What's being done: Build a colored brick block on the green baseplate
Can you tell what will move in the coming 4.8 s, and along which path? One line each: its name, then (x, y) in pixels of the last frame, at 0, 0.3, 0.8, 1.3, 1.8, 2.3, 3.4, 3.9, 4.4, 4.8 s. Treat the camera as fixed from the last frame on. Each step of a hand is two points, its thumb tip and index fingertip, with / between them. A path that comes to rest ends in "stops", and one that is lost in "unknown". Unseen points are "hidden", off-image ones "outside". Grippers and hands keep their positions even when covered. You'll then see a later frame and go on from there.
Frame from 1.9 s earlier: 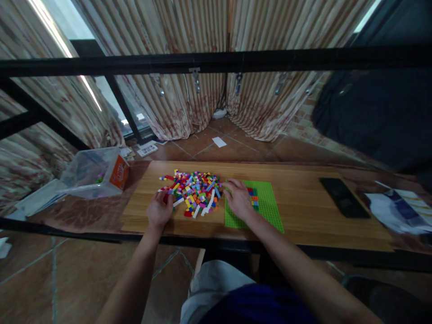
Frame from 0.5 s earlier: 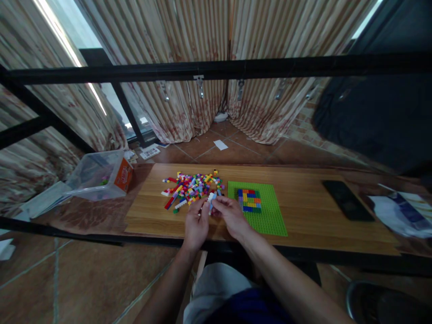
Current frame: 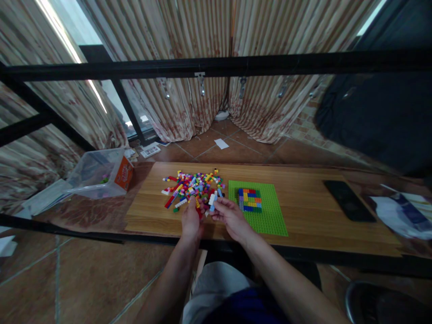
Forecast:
long light blue brick: (212, 207) (208, 213) (219, 195) (225, 201) (222, 211) hidden hidden hidden (221, 209) (221, 209)
long white brick: hidden hidden (212, 207) (212, 207) (212, 207) hidden hidden (204, 204) (205, 213) (208, 213)
left hand: (195, 192)/(201, 202) (209, 202)/(207, 209) (186, 196)/(185, 203) (188, 196)/(187, 191) (191, 207)/(189, 199) (201, 218)/(198, 214) (203, 216)/(202, 212) (201, 209)/(198, 211) (207, 220)/(206, 224) (211, 220)/(210, 220)
right hand: (212, 202)/(212, 205) (205, 210)/(204, 213) (216, 195)/(216, 196) (224, 206)/(223, 204) (223, 216)/(221, 213) (213, 215)/(208, 211) (210, 217)/(207, 209) (206, 209)/(207, 206) (209, 220)/(207, 224) (217, 206)/(213, 206)

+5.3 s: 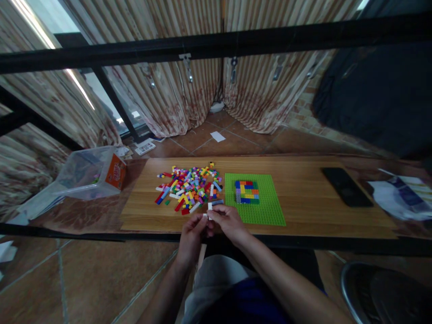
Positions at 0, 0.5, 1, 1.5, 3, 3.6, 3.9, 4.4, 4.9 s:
left hand: (209, 217)/(211, 222) (201, 212)/(203, 205) (198, 212)/(199, 205) (200, 203)/(198, 200) (174, 207)/(174, 200) (176, 208)/(175, 201) (179, 211)/(179, 203) stops
right hand: (207, 212)/(207, 220) (209, 208)/(209, 207) (201, 194)/(199, 191) (201, 206)/(200, 198) (210, 196)/(203, 194) (213, 200)/(208, 202) (209, 202)/(207, 206) (200, 207)/(196, 210) (198, 205)/(198, 207)

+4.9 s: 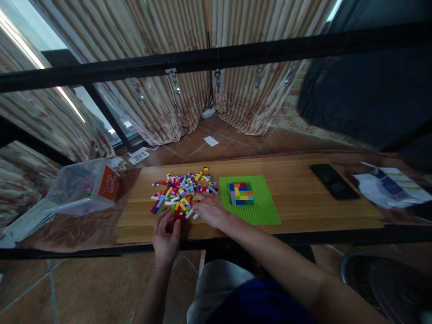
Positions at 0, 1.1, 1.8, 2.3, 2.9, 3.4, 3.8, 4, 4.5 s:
small dark green brick: hidden hidden hidden (247, 198) (237, 195) hidden hidden hidden hidden
left hand: (178, 219)/(173, 212) (181, 220)/(176, 212) (180, 219)/(176, 212) (181, 219)/(177, 213) (181, 219)/(177, 212) (182, 219)/(177, 212) (181, 219)/(177, 212) (182, 219)/(177, 212) (196, 220)/(190, 210)
right hand: (194, 210)/(195, 213) (194, 213)/(195, 212) (221, 211)/(217, 211) (247, 200)/(243, 199) (239, 196)/(236, 195) stops

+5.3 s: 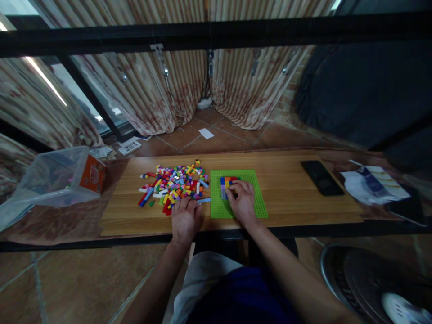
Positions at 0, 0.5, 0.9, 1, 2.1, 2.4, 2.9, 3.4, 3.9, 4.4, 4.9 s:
long white brick: hidden hidden (216, 196) (218, 198) (234, 198) stops
small dark green brick: hidden (230, 189) (244, 194) (246, 194) (271, 196) stops
left hand: (200, 206)/(198, 205) (203, 200)/(202, 200) (220, 196)/(217, 191) (221, 196)/(217, 193) (231, 199)/(235, 198) (224, 201)/(231, 194) (227, 199)/(230, 197) (227, 200)/(232, 201) (225, 202)/(231, 195) (203, 202)/(207, 197) (208, 204)/(210, 203)
right hand: (228, 190)/(228, 191) (228, 188)/(229, 190) (238, 190)/(237, 192) (243, 191)/(241, 193) (242, 198)/(238, 194) (236, 196)/(233, 198) (237, 198)/(234, 201) (237, 198)/(233, 201) (250, 197)/(244, 194) (257, 210)/(251, 207) (258, 213)/(251, 210)

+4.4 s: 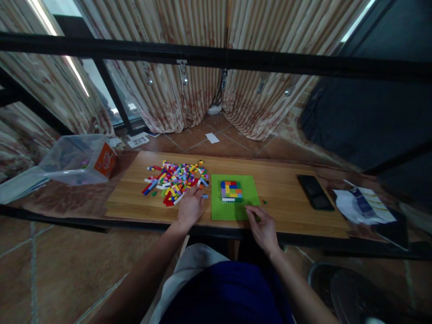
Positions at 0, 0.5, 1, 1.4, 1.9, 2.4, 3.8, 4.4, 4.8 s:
small purple brick: hidden hidden hidden hidden hidden (209, 200) (222, 194) stops
left hand: (201, 198)/(205, 194) (206, 200)/(207, 200) (200, 206)/(204, 199) (192, 212)/(189, 203) (190, 210)/(189, 203) (208, 206)/(207, 197) (219, 203)/(224, 197) stops
right hand: (249, 211)/(244, 209) (249, 214)/(244, 211) (237, 207)/(232, 205) (205, 194)/(201, 194) (185, 195)/(185, 194) (213, 198)/(214, 197) (223, 191)/(226, 198) stops

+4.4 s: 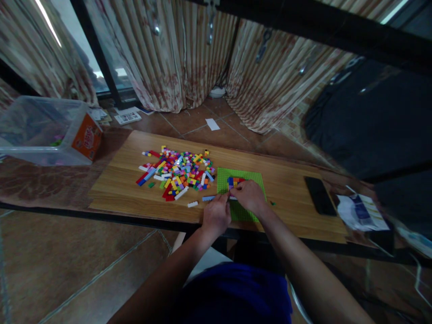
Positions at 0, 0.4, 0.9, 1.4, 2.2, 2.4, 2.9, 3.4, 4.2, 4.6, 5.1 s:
left hand: (227, 203)/(231, 195) (227, 204)/(230, 196) (226, 205)/(230, 195) (229, 195)/(231, 196) (229, 193)/(232, 196) (230, 192)/(232, 196) (228, 190)/(231, 193) (226, 191)/(228, 195) (228, 195)/(228, 203) stops

